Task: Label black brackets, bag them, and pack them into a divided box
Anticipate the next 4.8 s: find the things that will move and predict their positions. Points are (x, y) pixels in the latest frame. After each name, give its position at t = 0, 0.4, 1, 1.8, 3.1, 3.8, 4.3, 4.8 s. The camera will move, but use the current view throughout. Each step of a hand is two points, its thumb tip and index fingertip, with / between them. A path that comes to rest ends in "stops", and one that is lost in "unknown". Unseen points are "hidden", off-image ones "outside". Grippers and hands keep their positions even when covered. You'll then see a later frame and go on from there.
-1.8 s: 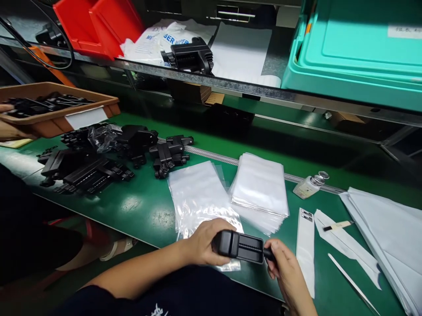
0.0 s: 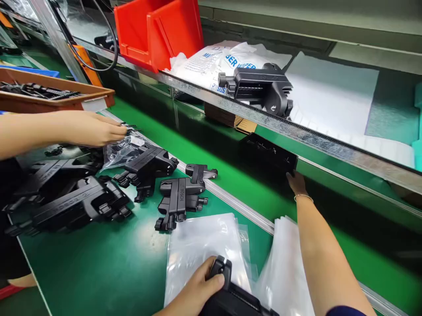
black plastic bracket: (231, 298) (223, 278) (226, 287) outside outside hidden outside outside
black plastic tray: (270, 159) hidden hidden (206, 187) (206, 187) hidden hidden hidden
left hand: (221, 276)/(226, 271) (219, 278)/(225, 273) (222, 279)/(226, 271) outside unknown

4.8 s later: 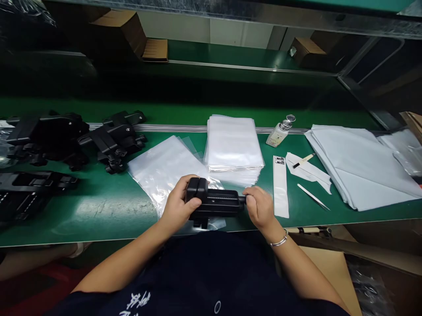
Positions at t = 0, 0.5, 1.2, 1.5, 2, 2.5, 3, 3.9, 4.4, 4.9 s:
black plastic bracket: (213, 201) (214, 193) (218, 189) (216, 187) (212, 187) (199, 179) (222, 187) (236, 194) (222, 191) (199, 204)
left hand: (202, 203)/(199, 181) (194, 180)/(198, 173) (191, 172)/(202, 172) (193, 183)/(198, 172) (187, 183)/(194, 170) (165, 161)/(187, 166) (196, 175)/(207, 163) (210, 219)/(214, 181) (198, 188)/(207, 193) (201, 174)/(216, 177)
right hand: (247, 191)/(242, 191) (248, 190)/(240, 191) (243, 187)/(243, 183) (241, 185)/(238, 183) (238, 183)/(235, 182) (227, 199)/(221, 184) (240, 188)/(234, 178) (255, 203)/(248, 182) (239, 189)/(238, 188) (201, 217)/(205, 196)

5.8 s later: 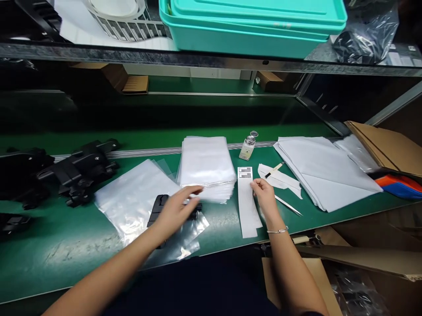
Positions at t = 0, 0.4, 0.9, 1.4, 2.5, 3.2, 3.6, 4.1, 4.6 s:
white label backing strip: (247, 202) (240, 215) (242, 222) (250, 197) stops
small barcode label: (245, 176) (241, 187) (273, 172) (259, 164) (186, 220) stops
left hand: (197, 196)/(201, 187) (245, 190)/(245, 184) (246, 197)/(249, 192) (178, 194)/(183, 184) (165, 219)/(172, 203) (165, 218)/(172, 203) (165, 219)/(171, 203) (165, 219)/(171, 203) (163, 222)/(169, 209)
right hand: (251, 182)/(251, 185) (253, 194)/(252, 195) (269, 193)/(269, 185) (256, 175)/(260, 167) (179, 211)/(182, 219) stops

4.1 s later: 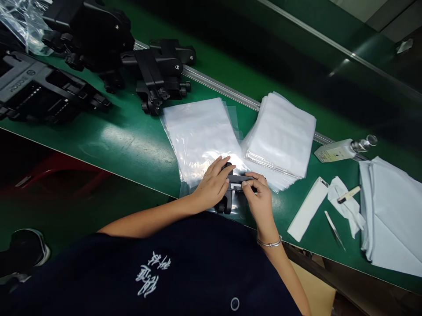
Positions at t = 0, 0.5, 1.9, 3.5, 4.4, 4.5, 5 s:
black plastic bracket: (234, 183) (234, 183) (234, 187) (291, 199) (293, 199) (290, 199) (265, 201)
small barcode label: (237, 187) (235, 187) (237, 188) (296, 195) (298, 199) (297, 198) (265, 203)
left hand: (226, 179)/(235, 167) (227, 183)/(235, 173) (211, 163)/(219, 151) (226, 209)/(240, 194) (234, 205)/(243, 185) (239, 209)/(249, 188) (253, 185)/(255, 162)
right hand: (244, 182)/(243, 191) (242, 183)/(241, 190) (250, 197)/(247, 179) (305, 214)/(304, 197) (302, 217)/(312, 204) (299, 213)/(311, 199) (280, 220)/(292, 207)

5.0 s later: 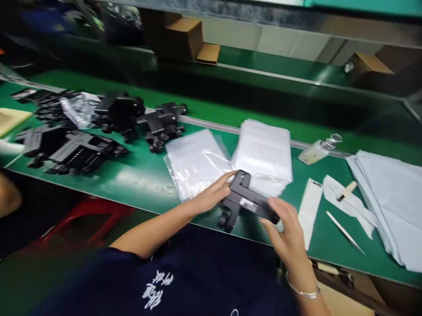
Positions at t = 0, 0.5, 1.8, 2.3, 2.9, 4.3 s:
black plastic bracket: (245, 202) (267, 201) (248, 204) (248, 199) (269, 203) (273, 210)
small barcode label: (248, 205) (272, 203) (250, 206) (247, 204) (272, 207) hidden
left hand: (231, 188)/(237, 173) (229, 215)/(235, 195) (242, 190)/(243, 185) (244, 197)/(237, 168) (222, 225)/(231, 208) (225, 232)/(236, 215)
right hand: (265, 219)/(269, 203) (284, 217)/(280, 203) (263, 221)/(267, 203) (259, 217)/(259, 204) (283, 223)/(295, 206) (296, 219)/(296, 208)

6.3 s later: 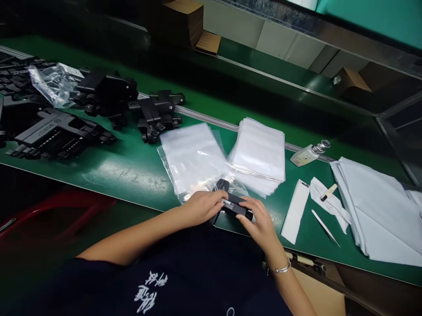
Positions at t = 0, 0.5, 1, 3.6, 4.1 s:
black plastic bracket: (231, 204) (214, 199) (239, 217) hidden hidden
clear plastic bag: (198, 167) (223, 200) (239, 217) hidden hidden
black plastic bracket: (59, 135) (59, 135) (59, 135) (64, 125) (84, 145)
left hand: (218, 203)/(223, 202) (271, 252)/(286, 256) (236, 225)/(249, 205) (58, 121)/(50, 107) (93, 143)/(99, 139)
right hand: (240, 215)/(240, 205) (223, 205)/(220, 193) (265, 224)/(270, 199) unknown

